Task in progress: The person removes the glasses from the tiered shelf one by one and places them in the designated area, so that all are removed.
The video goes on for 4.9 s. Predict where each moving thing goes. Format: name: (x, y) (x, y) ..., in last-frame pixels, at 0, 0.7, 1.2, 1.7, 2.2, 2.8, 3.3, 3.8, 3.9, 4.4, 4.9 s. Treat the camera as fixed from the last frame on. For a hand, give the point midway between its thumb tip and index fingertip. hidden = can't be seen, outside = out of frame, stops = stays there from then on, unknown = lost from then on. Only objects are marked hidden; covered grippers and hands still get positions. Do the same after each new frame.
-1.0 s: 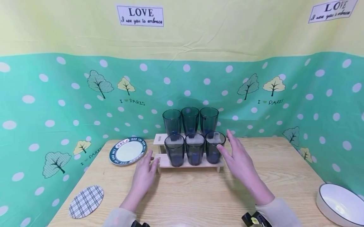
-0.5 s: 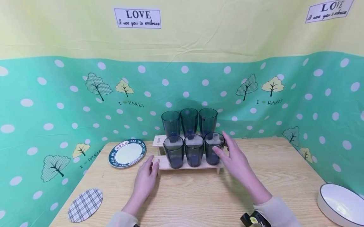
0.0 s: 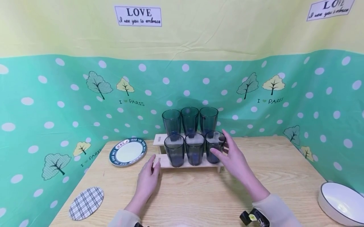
dark tinted glass: (214, 147) (217, 147) (228, 144) (240, 141) (248, 141) (248, 144) stops
right hand: (216, 139) (217, 139) (229, 136) (241, 132) (250, 134) (252, 138) (249, 138) (249, 139) (249, 138) (248, 134) (243, 130)

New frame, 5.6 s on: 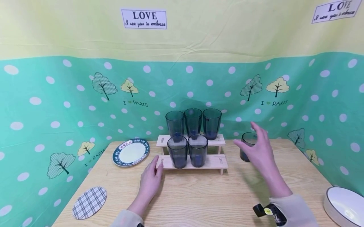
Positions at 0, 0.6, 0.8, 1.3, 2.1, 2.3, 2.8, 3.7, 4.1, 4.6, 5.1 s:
dark tinted glass: (197, 151) (197, 151) (197, 151) (197, 151) (197, 151) (198, 151) (198, 151) (203, 151) (213, 149) (231, 148) (254, 143)
right hand: (243, 130) (239, 130) (237, 130) (224, 128) (198, 141) (196, 142) (196, 143) (201, 143) (211, 141) (230, 140) (256, 133)

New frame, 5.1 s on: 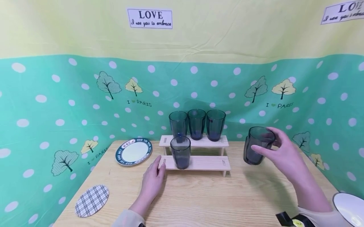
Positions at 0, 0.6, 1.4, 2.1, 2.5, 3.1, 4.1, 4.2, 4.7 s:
dark tinted glass: (258, 146) (278, 144) (280, 148) (274, 151) (271, 151) stops
right hand: (261, 135) (282, 133) (285, 140) (278, 144) (276, 144) (274, 144) (274, 139) (274, 138) (262, 128)

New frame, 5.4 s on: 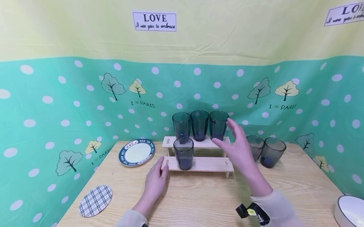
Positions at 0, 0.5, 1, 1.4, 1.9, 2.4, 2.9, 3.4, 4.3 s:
dark tinted glass: (184, 154) (184, 154) (184, 154) (184, 154) (184, 154) (183, 154) (184, 154) (195, 153) (240, 150)
right hand: (220, 128) (192, 136) (184, 143) (181, 146) (181, 146) (181, 146) (181, 146) (192, 145) (238, 141)

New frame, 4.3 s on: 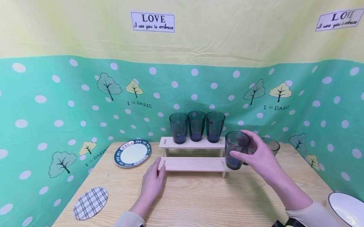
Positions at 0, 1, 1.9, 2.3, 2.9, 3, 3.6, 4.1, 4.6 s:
dark tinted glass: (236, 150) (285, 154) (291, 153) (288, 153) stops
right hand: (235, 141) (291, 142) (297, 144) (292, 144) (290, 145) (290, 145) (290, 145) (290, 135) (270, 126)

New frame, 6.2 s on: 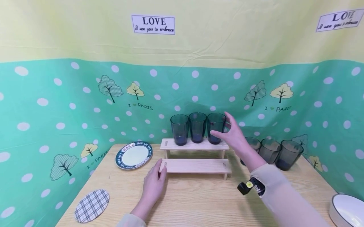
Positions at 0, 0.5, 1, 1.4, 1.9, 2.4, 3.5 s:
dark tinted glass: (216, 129) (216, 129) (216, 128) (218, 129) (221, 131) (230, 136) (246, 154)
right hand: (218, 121) (216, 119) (216, 119) (217, 120) (221, 122) (231, 127) (246, 145)

